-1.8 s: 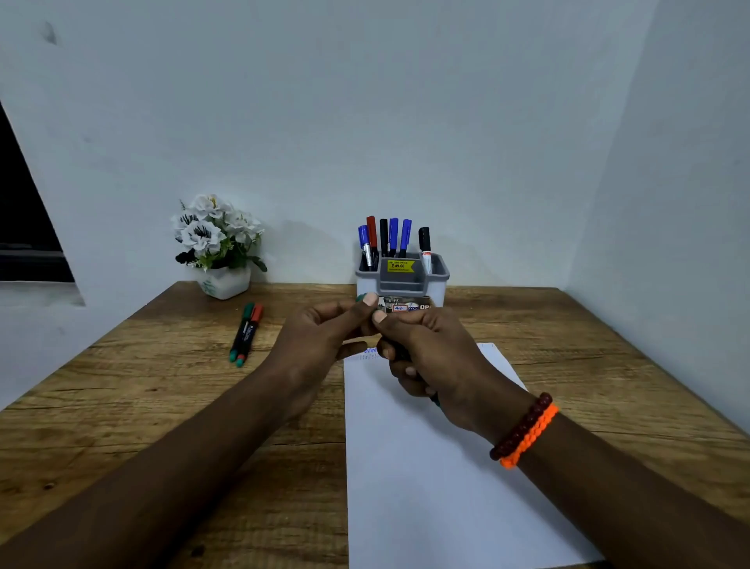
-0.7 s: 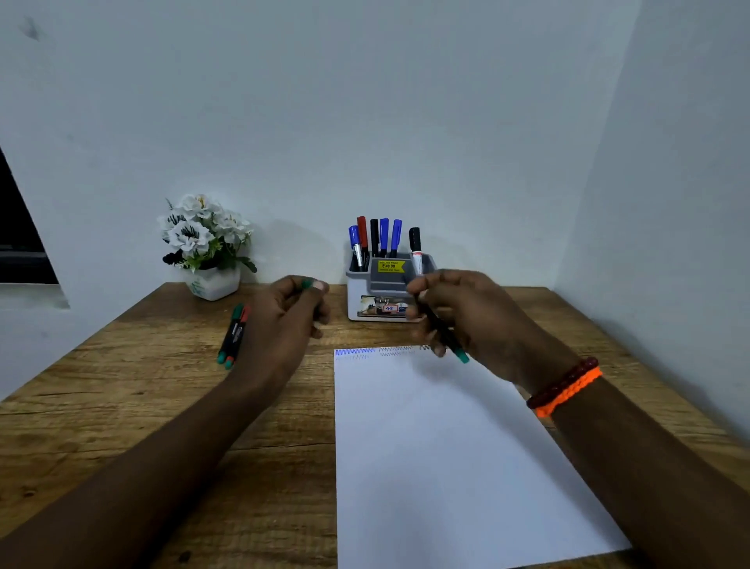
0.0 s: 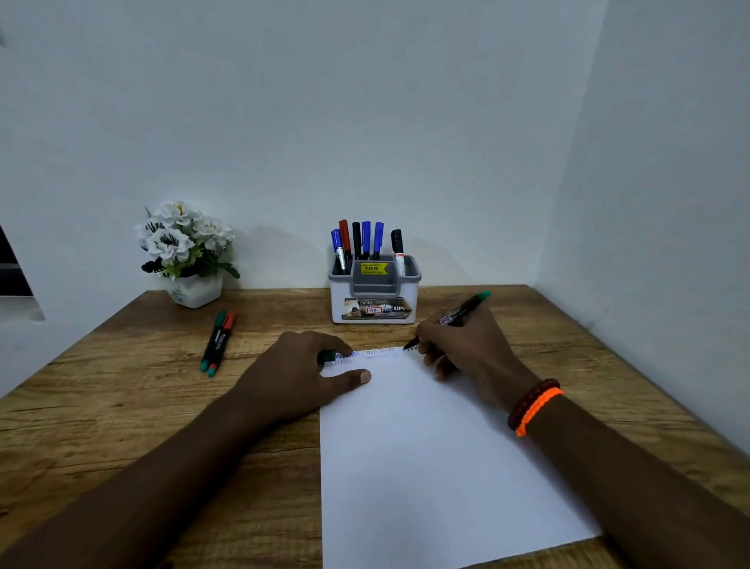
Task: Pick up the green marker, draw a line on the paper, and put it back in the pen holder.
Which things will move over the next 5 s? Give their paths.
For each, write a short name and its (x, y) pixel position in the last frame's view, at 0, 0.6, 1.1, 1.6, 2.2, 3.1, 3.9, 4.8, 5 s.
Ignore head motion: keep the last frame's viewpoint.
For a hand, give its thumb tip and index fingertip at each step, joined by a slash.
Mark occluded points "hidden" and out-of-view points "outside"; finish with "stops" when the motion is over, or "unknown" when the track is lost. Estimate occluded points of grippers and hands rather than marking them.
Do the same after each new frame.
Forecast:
right hand: (421, 330)/(422, 342) (420, 325)/(424, 346) (421, 329)/(424, 348) (421, 328)/(427, 349) (423, 327)/(429, 348) (424, 325)/(433, 344) (427, 325)/(437, 341) (429, 325)/(441, 338) (429, 324)/(443, 335)

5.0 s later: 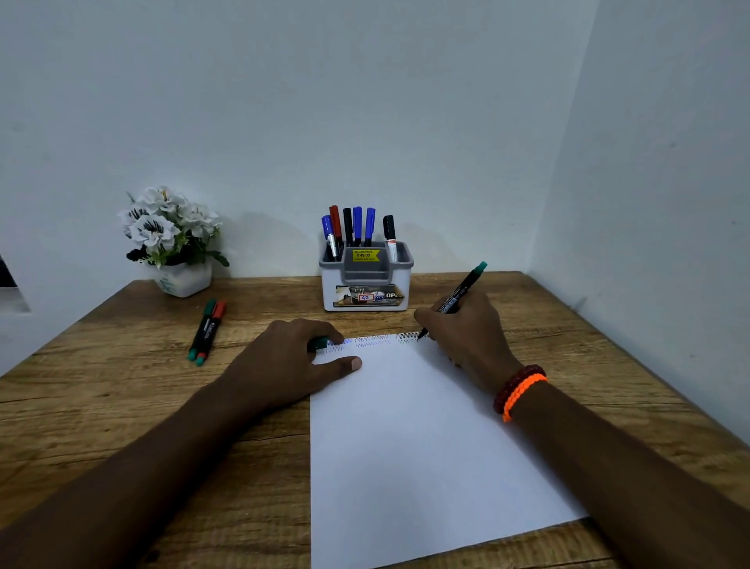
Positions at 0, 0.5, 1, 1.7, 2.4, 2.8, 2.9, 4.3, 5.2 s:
slim green marker: (452, 302) (454, 301) (457, 300) (461, 299) (463, 299) (467, 299) (467, 298) (460, 292) (408, 304)
green marker cap: (319, 343) (318, 343) (318, 343) (318, 343) (319, 344) (319, 345) (319, 344) (314, 309) (355, 320)
left hand: (358, 357)/(346, 337) (358, 357)/(346, 338) (358, 357)/(345, 337) (359, 357)/(345, 336) (358, 358)/(344, 338) (359, 357)/(345, 339) (360, 358)/(344, 339) (336, 307)/(343, 307) (355, 333)/(359, 309)
right hand: (421, 310)/(435, 321) (423, 310)/(435, 324) (427, 309)/(439, 327) (430, 308)/(445, 322) (432, 309)/(448, 322) (435, 307)/(455, 322) (435, 306)/(454, 323) (428, 299)/(425, 304) (387, 308)/(387, 312)

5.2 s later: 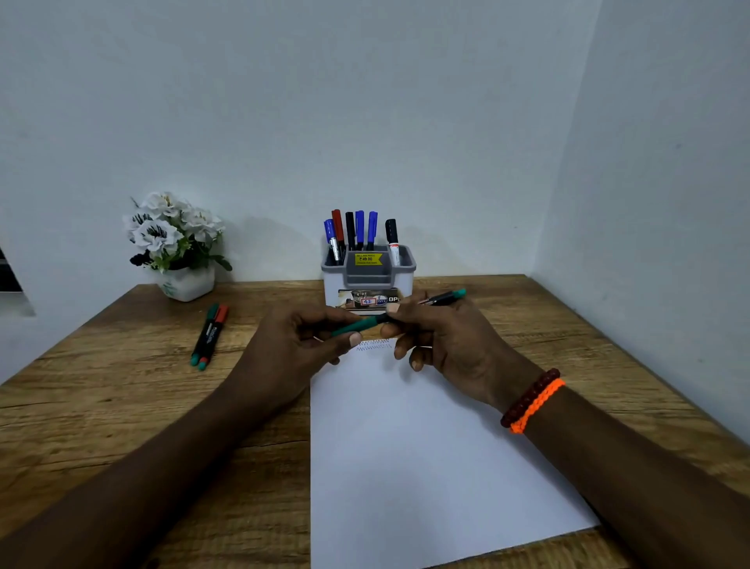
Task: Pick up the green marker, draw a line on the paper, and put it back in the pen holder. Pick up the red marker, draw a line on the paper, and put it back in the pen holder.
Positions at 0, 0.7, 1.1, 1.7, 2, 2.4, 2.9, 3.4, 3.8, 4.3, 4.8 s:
slim green marker: (410, 309) (402, 315) (373, 340) (398, 300) (422, 196) (402, 230) (401, 248) stops
red marker: (213, 338) (213, 338) (213, 338) (213, 338) (213, 338) (213, 338) (213, 338) (213, 338) (216, 321) (248, 310) (372, 334)
green marker cap: (357, 325) (357, 327) (336, 311) (398, 255) (431, 162) (403, 207) (401, 242) stops
red marker cap: (221, 314) (221, 314) (221, 314) (221, 314) (221, 314) (221, 314) (221, 314) (221, 314) (225, 314) (260, 295) (354, 293)
left hand: (357, 337)/(361, 314) (358, 335)/(363, 318) (337, 317)/(348, 318) (349, 339)/(349, 337) (343, 350)/(349, 347) (345, 353)/(351, 349) (347, 356)/(352, 350) (286, 325)/(294, 322) (237, 327)/(227, 327) (256, 304)/(251, 320) (364, 321)/(376, 325)
right hand: (390, 312)/(390, 317) (385, 317)/(379, 324) (385, 345)/(384, 340) (388, 276)/(391, 240) (421, 173)/(428, 148) (394, 215)/(396, 195) (399, 219)/(408, 207) (365, 386)/(383, 381) (364, 385)/(383, 379) (363, 357)/(382, 362) (366, 297)/(345, 313)

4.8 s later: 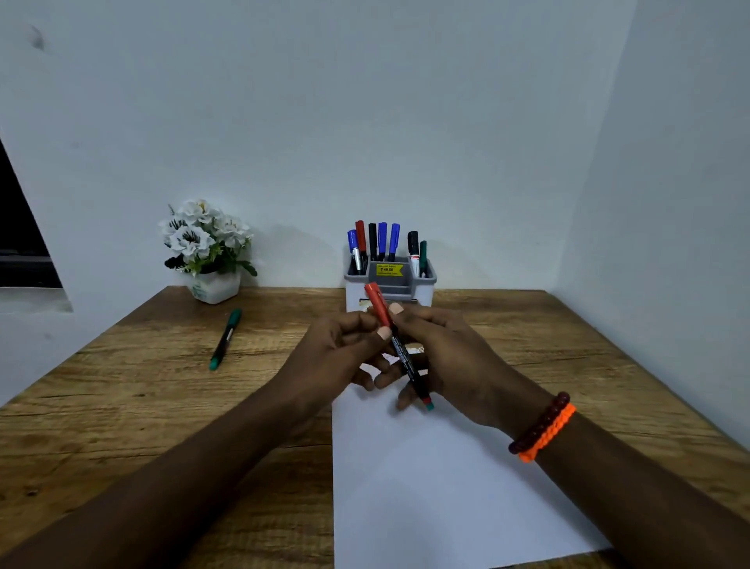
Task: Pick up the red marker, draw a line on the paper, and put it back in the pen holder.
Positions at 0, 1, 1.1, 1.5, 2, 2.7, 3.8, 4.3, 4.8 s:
red marker: (398, 345) (403, 355) (407, 356) (411, 359) (476, 295) (507, 320) (504, 321) (507, 322) (510, 321)
red marker cap: (377, 303) (357, 317) (356, 314) (330, 311) hidden hidden hidden hidden hidden
left hand: (387, 331)/(398, 335) (370, 316)/(377, 325) (369, 315)/(376, 321) (328, 296)/(344, 313) (325, 318)/(346, 341) (384, 368)/(366, 347) stops
right hand: (389, 308)/(369, 323) (382, 327)/(368, 335) (385, 327)/(369, 333) (391, 350)/(386, 328) (440, 282)/(446, 303) (473, 327)/(474, 345) (470, 329)/(476, 347) (471, 329)/(478, 345) (474, 328)/(482, 344)

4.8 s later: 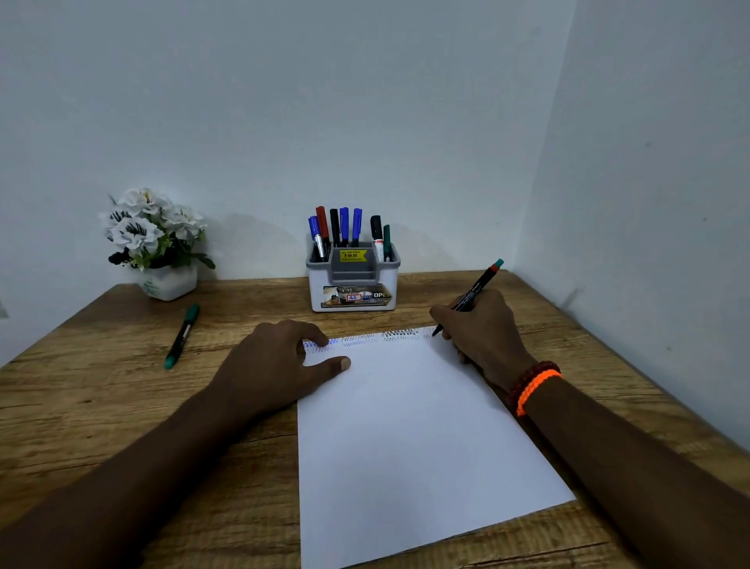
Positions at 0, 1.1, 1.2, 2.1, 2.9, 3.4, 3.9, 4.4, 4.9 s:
red marker: (469, 298) (471, 296) (471, 296) (476, 295) (479, 294) (480, 294) (493, 280) (434, 304) (423, 301)
red marker cap: hidden hidden hidden hidden hidden hidden hidden (315, 316) (336, 304)
left hand: (348, 353)/(330, 336) (349, 354)/(329, 338) (349, 354)/(330, 338) (349, 353)/(330, 339) (350, 353)/(330, 340) (351, 353)/(330, 338) (332, 329)/(331, 332) (322, 320)/(329, 295) (325, 309)/(331, 293)
right hand: (438, 309)/(447, 324) (443, 305)/(453, 320) (443, 306)/(455, 320) (447, 303)/(460, 317) (450, 304)/(462, 319) (452, 302)/(463, 315) (460, 287)/(460, 298) (417, 298)/(395, 305) (414, 300)/(406, 302)

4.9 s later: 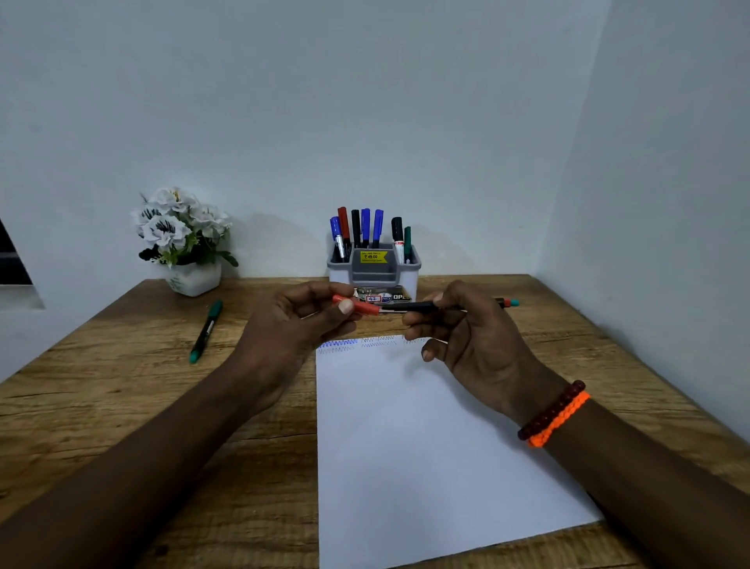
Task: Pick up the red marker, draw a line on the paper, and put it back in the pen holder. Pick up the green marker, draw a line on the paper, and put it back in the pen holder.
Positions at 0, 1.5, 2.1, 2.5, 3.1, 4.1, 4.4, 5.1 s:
red marker: (445, 305) (420, 302) (373, 369) (385, 290) (340, 208) (334, 237) stops
green marker: (206, 331) (206, 331) (206, 331) (206, 331) (206, 331) (206, 331) (236, 325) (320, 311)
red marker cap: (357, 305) (371, 307) (359, 324) (394, 248) (340, 182) (334, 225) stops
left hand: (347, 310)/(352, 294) (355, 315)/(360, 301) (349, 314)/(357, 313) (331, 334)/(332, 334) (330, 334)/(334, 332) (316, 322)/(314, 324) (219, 302)/(200, 317) (318, 287)/(323, 302)
right hand: (435, 303)/(428, 305) (411, 307)/(396, 305) (376, 399)/(355, 301) (385, 300)/(389, 227) (339, 200)/(338, 169) (359, 367)/(368, 355) (358, 367)/(364, 355) (360, 310)/(365, 322)

